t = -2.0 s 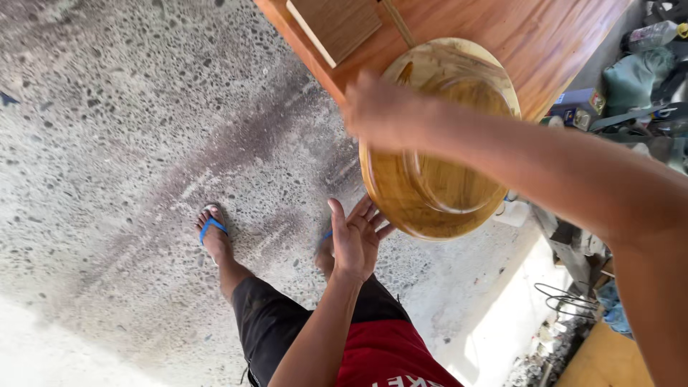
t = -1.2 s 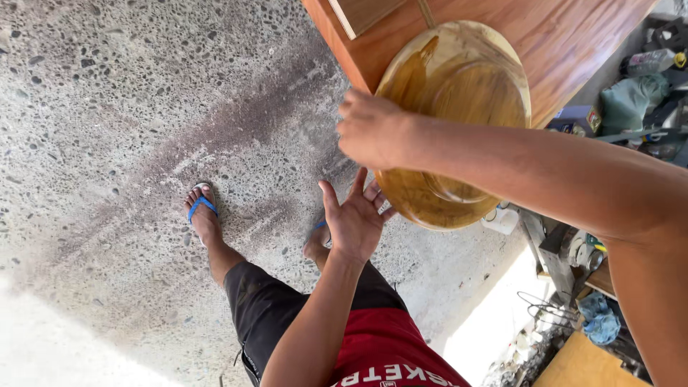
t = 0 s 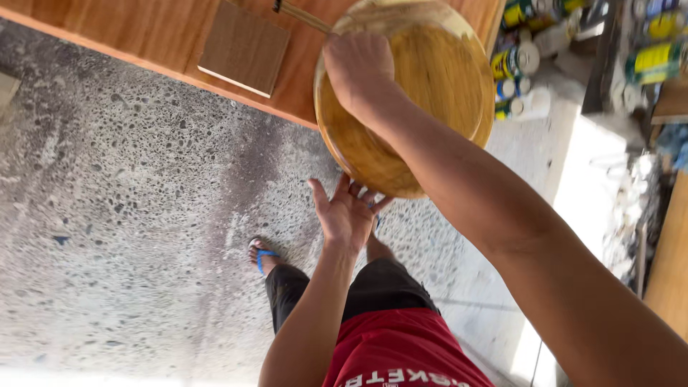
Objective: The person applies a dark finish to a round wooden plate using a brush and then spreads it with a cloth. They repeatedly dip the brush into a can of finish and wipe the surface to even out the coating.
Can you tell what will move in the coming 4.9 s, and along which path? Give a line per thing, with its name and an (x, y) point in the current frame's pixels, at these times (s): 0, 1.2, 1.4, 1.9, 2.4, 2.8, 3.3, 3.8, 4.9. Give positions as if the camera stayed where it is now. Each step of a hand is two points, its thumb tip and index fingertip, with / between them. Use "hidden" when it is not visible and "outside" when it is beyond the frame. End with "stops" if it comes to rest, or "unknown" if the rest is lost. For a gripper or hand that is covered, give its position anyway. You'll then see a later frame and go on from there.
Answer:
small dark cloth: hidden hidden hidden (385, 196) (414, 164) (435, 141) (361, 188) (386, 174) (428, 144)
left hand: (308, 182)/(358, 164) (286, 137)/(330, 156) (285, 133)/(323, 137) (278, 129)/(324, 148) (229, 116)/(283, 132) (214, 113)/(271, 130) (234, 104)/(286, 127) (273, 105)/(319, 131) (275, 120)/(323, 146)
right hand: (345, 71)/(346, 74) (368, 173)/(369, 160) (299, 141)/(314, 126) (393, 197)/(394, 190) (417, 166)/(415, 158) (427, 153)/(424, 145) (380, 190)/(378, 189) (388, 180)/(390, 174) (430, 147)/(423, 142)

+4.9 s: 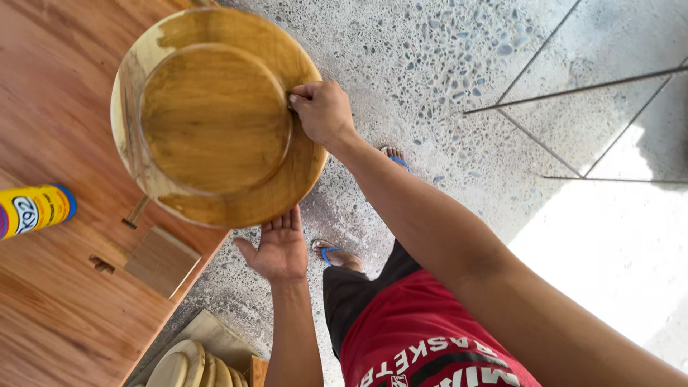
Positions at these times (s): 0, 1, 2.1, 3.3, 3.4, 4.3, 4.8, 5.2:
small dark cloth: (290, 101) (351, 158) hidden hidden hidden hidden hidden hidden
left hand: (229, 240)/(265, 203) (332, 204)/(332, 194) (267, 258)/(285, 212) (276, 312)/(281, 260) (277, 312)/(283, 262) (268, 305)/(276, 256) (267, 302)/(274, 251) (266, 295)/(272, 243)
right hand: (294, 102)/(288, 104) (364, 149)/(352, 141) (288, 65)/(273, 70) (250, 67)/(243, 74) (280, 75)/(271, 78) (279, 76)/(275, 81) (273, 70)/(269, 78) (305, 94)/(298, 93)

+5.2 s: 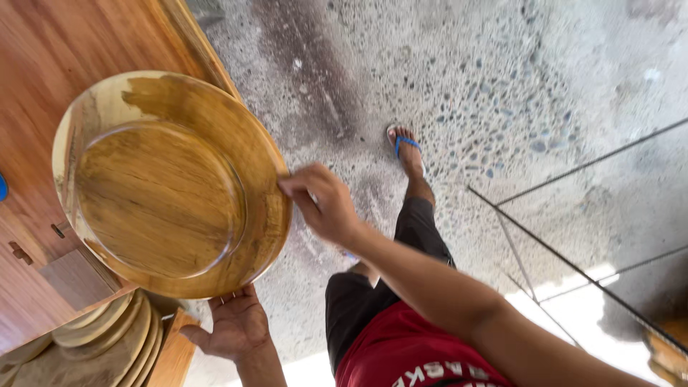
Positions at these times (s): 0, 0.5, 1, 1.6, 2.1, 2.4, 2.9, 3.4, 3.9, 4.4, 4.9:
round wooden plate: (172, 185) (172, 185) (172, 185) (172, 185) (172, 185) (172, 185) (172, 185) (172, 185) (172, 189) (212, 183) (186, 162)
small dark cloth: hidden hidden (302, 180) (275, 201) (253, 218) (253, 205) (254, 181) (255, 151) (266, 99) (351, 218) (277, 267)
left hand: (177, 334)/(209, 275) (184, 326)/(213, 270) (202, 299)/(224, 249) (221, 281)/(242, 232) (222, 266)/(244, 222) (228, 258)/(250, 215) (266, 270)/(268, 228) (226, 279)/(244, 232) (219, 310)/(236, 248) (113, 267)/(182, 234) outside/(31, 166)
right hand: (289, 168)/(282, 165) (283, 135)/(276, 135) (319, 167)/(311, 163) (305, 181)/(285, 185) (280, 180)/(282, 173) (231, 249)/(227, 242) (220, 239)/(208, 231) (256, 99)/(254, 108) (266, 58)/(265, 74) (368, 182)/(348, 194) (303, 235)/(283, 241)

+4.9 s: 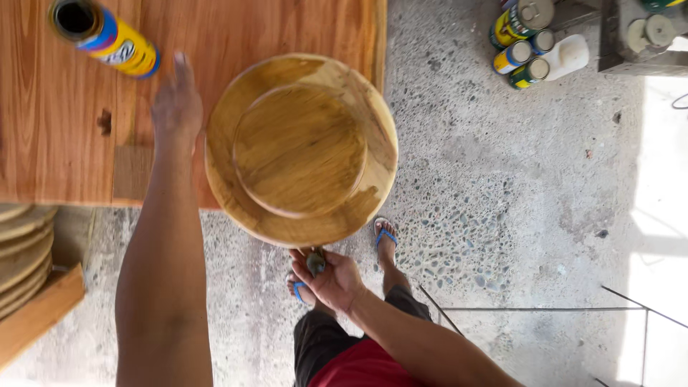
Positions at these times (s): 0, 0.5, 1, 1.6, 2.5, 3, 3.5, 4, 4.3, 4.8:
small dark cloth: (315, 262) (401, 174) (401, 150) (312, 125) (174, 86) stops
yellow and blue can of finish: (107, 39) (107, 39) (107, 39) (107, 39) (107, 39) (134, 31) (128, 122) (292, 289) (348, 295) (350, 269)
thin paintbrush: hidden hidden hidden outside outside outside (92, 118) (304, 323) (429, 315) (494, 276)
left hand: (177, 53)/(173, 78) (215, 246)/(260, 226) (213, 258)/(214, 252) (185, 323)/(168, 318) (107, 164)/(102, 152) (190, 52)/(139, 6) (208, 135)/(126, 76) (323, 285)/(276, 248) (367, 294)/(325, 251) (374, 274)/(329, 220)
right hand: (325, 252)/(307, 248) (403, 147)/(391, 151) (408, 141)/(400, 128) (262, 156)/(261, 157) (226, 58)/(237, 46) (139, 13)/(142, 3) (160, 128)/(155, 119) (309, 290)/(303, 282) (446, 266)/(446, 260) (557, 243)/(557, 234)

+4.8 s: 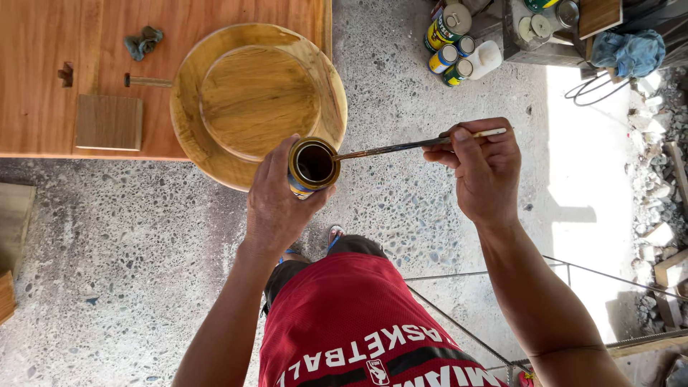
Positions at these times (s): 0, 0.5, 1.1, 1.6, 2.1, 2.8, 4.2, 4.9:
yellow and blue can of finish: (313, 167) (266, 195) (293, 268) (289, 279) (324, 243) (406, 92) (348, 214) (391, 113)
thin paintbrush: (419, 144) (377, 94) (365, 98) (353, 152) (337, 40) (461, 58) (319, 20) (480, 45)
left hand: (333, 187)/(294, 136) (291, 215)/(227, 193) (315, 274)/(250, 281) (314, 284)/(251, 281) (346, 250)/(284, 245) (396, 131)/(379, 83) (366, 227)/(311, 224) (387, 145)/(359, 111)
right hand: (464, 133)/(463, 126) (397, 89)/(399, 82) (372, 113)/(370, 111) (366, 144)/(363, 145) (346, 46)/(345, 50) (439, 96)/(443, 84) (322, 31)/(322, 34) (477, 71)/(477, 60)

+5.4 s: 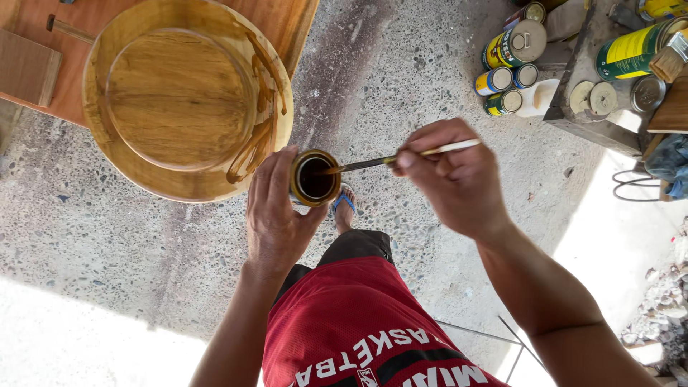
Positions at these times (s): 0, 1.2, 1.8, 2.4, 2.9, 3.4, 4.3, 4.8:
yellow and blue can of finish: (314, 178) (144, 279) (114, 292) (133, 281) (154, 274) (185, 231) (183, 207) (164, 140)
thin paintbrush: (392, 159) (308, 196) (285, 211) (311, 110) (266, 30) (290, 8) (291, 16) (184, 106)
left hand: (327, 196)/(292, 147) (179, 292)/(104, 258) (149, 303)/(72, 272) (171, 294)/(93, 261) (194, 282)/(105, 262) (230, 245)/(134, 213) (232, 223)/(130, 184) (200, 154)/(117, 102)
right hand: (397, 162)/(402, 151) (316, 203)/(320, 206) (280, 223)/(285, 226) (319, 113)/(322, 112) (267, 28)/(268, 26) (293, 5)/(297, 6) (289, 11)/(290, 17) (184, 115)/(184, 95)

